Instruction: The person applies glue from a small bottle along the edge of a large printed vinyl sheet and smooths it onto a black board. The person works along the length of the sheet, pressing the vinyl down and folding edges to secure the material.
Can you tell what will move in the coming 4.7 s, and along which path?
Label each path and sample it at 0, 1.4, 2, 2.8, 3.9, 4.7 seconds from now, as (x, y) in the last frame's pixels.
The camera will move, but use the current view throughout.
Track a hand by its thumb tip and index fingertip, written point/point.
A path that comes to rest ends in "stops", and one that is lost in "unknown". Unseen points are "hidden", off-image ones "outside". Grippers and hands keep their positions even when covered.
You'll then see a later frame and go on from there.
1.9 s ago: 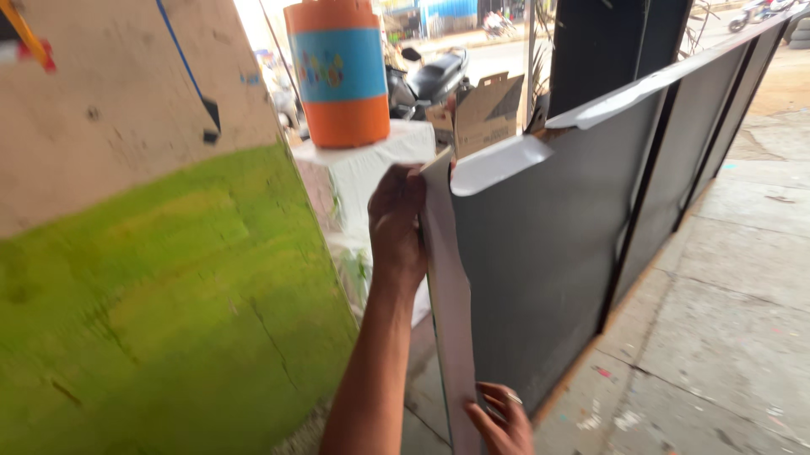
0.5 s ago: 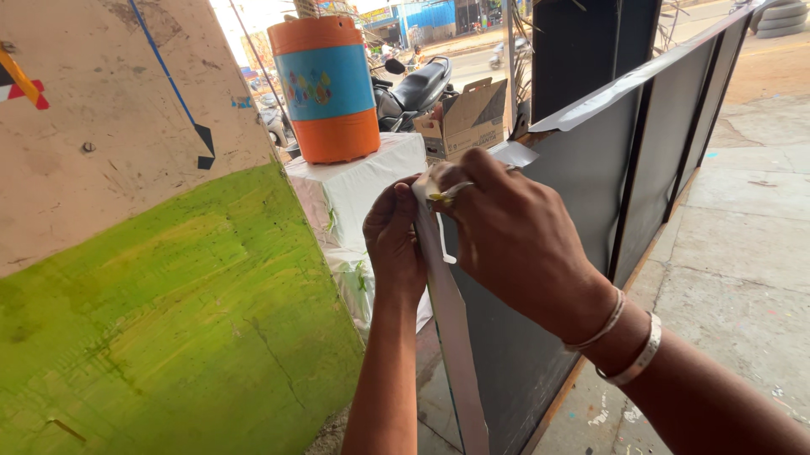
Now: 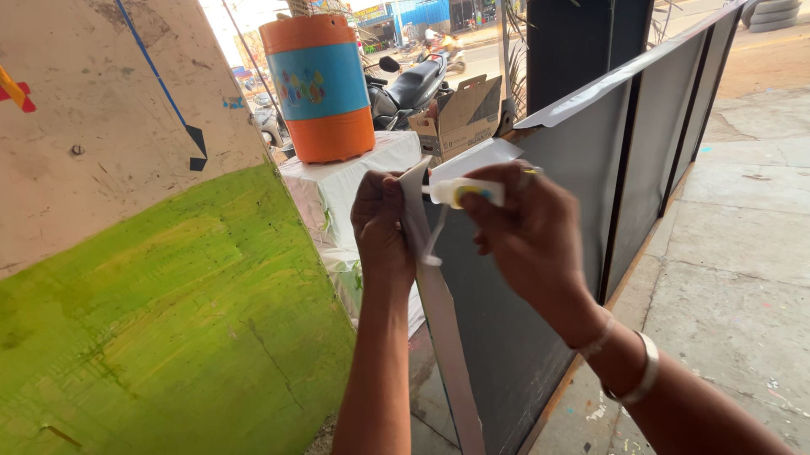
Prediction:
small white glue bottle: (466, 193) (529, 170) (521, 175) (470, 216) (543, 297) outside
large black framed board with vinyl sheet: (601, 196) (588, 175) (605, 153) (602, 174) (553, 146) (614, 199)
left hand: (388, 181)/(401, 185) (402, 187)/(386, 146) (389, 174)/(394, 171) (412, 185)/(399, 167) (397, 248)/(401, 265) (424, 373)/(422, 347)
right hand: (466, 196)/(467, 180) (547, 168)/(535, 162) (545, 166)/(531, 168) (484, 212)/(476, 208) (567, 293)/(540, 290) (652, 441)/(623, 440)

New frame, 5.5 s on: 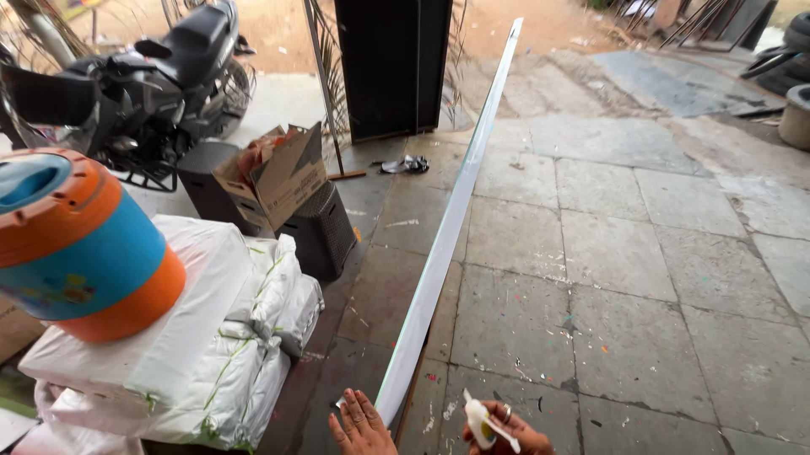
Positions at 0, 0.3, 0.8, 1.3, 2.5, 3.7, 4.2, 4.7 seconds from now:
small white glue bottle: (480, 422) (487, 384) (545, 302) (568, 244) (537, 84) (550, 57) (528, 80) (506, 88)
large black framed board with vinyl sheet: (443, 246) (451, 225) (451, 198) (438, 193) (468, 119) (507, 70) (520, 49) (536, 45)
left hand: (382, 429)/(356, 392) (383, 394)/(373, 368) (409, 300)/(380, 283) (401, 220)/(385, 234) (477, 101)/(458, 99) (509, 79)/(503, 71) (515, 57)/(515, 52) (513, 35)/(517, 37)
right hand: (502, 423)/(474, 402) (506, 379)/(483, 373) (561, 297)/(542, 294) (578, 238)/(560, 240) (542, 81)/(532, 84) (554, 54)/(547, 59) (533, 77)/(525, 82) (510, 86)/(503, 89)

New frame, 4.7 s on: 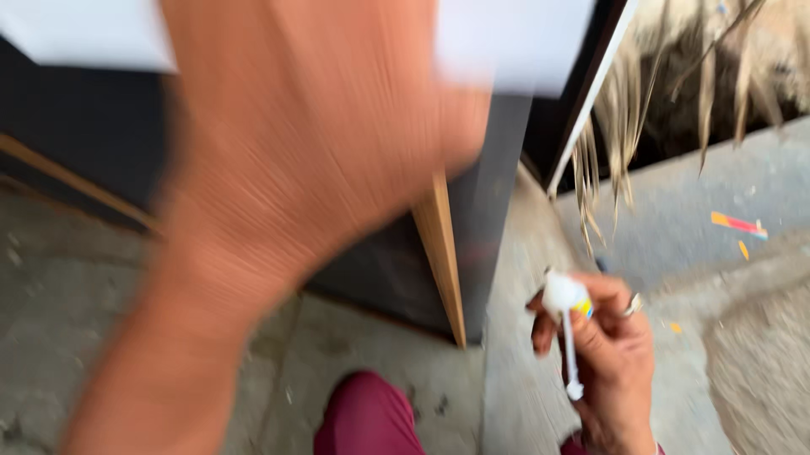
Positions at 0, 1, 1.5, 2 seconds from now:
small white glue bottle: (566, 297) (576, 32) (578, 1) (564, 19)
large black framed board with vinyl sheet: (127, 152) (56, 174) (43, 175) (56, 181)
left hand: (467, 44)/(416, 64) outside/(411, 25) outside/(436, 33) outside/(442, 45)
right hand: (574, 311)/(565, 284) (567, 36)/(560, 16) (550, 2)/outside (534, 15)/outside

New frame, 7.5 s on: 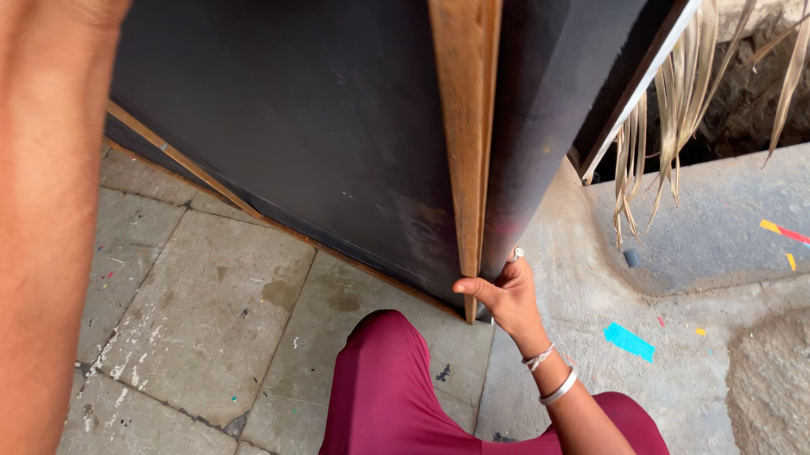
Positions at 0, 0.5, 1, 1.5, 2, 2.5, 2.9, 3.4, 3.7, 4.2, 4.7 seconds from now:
large black framed board with vinyl sheet: (278, 126) (300, 128) (237, 74) (258, 74) (262, 76) (264, 78) (265, 75) (252, 76) (230, 90) (214, 92) (183, 92)
right hand: (458, 285)/(472, 256) (466, 273)/(497, 297) (467, 260)/(473, 283) (465, 262)/(471, 272) (473, 289)/(483, 284) (479, 265)/(490, 223) (475, 267)/(479, 239) (482, 245)/(488, 198) (488, 205)/(490, 143) (512, 118)/(514, 74) outside

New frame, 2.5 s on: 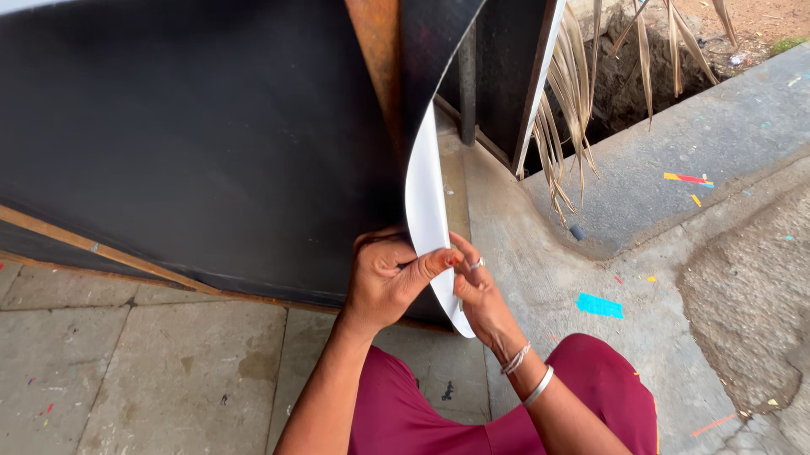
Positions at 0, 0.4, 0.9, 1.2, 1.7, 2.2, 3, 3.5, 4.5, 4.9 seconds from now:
large black framed board with vinyl sheet: (202, 152) (201, 149) (190, 153) (171, 171) (154, 177) (130, 183) (135, 182) (138, 183) (161, 178) (152, 177)
left hand: (450, 259)/(453, 254) (450, 260)/(451, 257) (446, 250)/(449, 246) (449, 249)/(450, 242) (451, 239)/(447, 246) (456, 231)/(440, 253) (467, 228)/(442, 254) (471, 235)/(438, 253) (442, 239)/(440, 240) (442, 234)/(446, 236)
right hand: (454, 276)/(451, 235) (450, 279)/(445, 253) (452, 256)/(444, 212) (449, 217)/(433, 162) (447, 136)/(438, 99) outside outside outside (450, 138)/(461, 67) (449, 142)/(427, 86)

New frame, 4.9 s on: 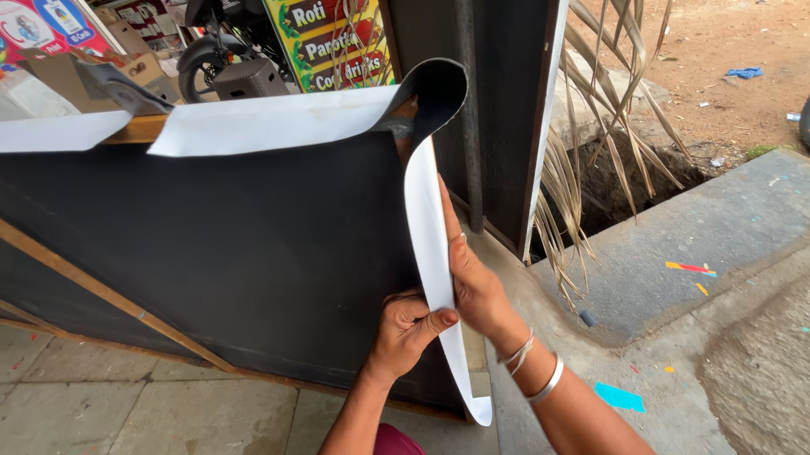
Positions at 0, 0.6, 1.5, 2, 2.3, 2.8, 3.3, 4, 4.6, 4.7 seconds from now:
left hand: (453, 316)/(457, 318) (464, 310)/(451, 324) (437, 232)/(430, 249) (430, 234)/(429, 245) (429, 228)/(431, 233) (423, 227)/(425, 234) (423, 232)/(426, 239) (431, 160)/(401, 180) (447, 164)/(399, 153) (448, 157)/(401, 146)
right hand: (457, 235)/(439, 189) (436, 137)/(389, 110) (429, 135)/(374, 86) (440, 171)/(400, 153) (446, 225)/(406, 216) (450, 278)/(444, 219) (409, 287)/(453, 236) (427, 293)/(473, 236) (393, 328)/(486, 245) (399, 342)/(484, 255)

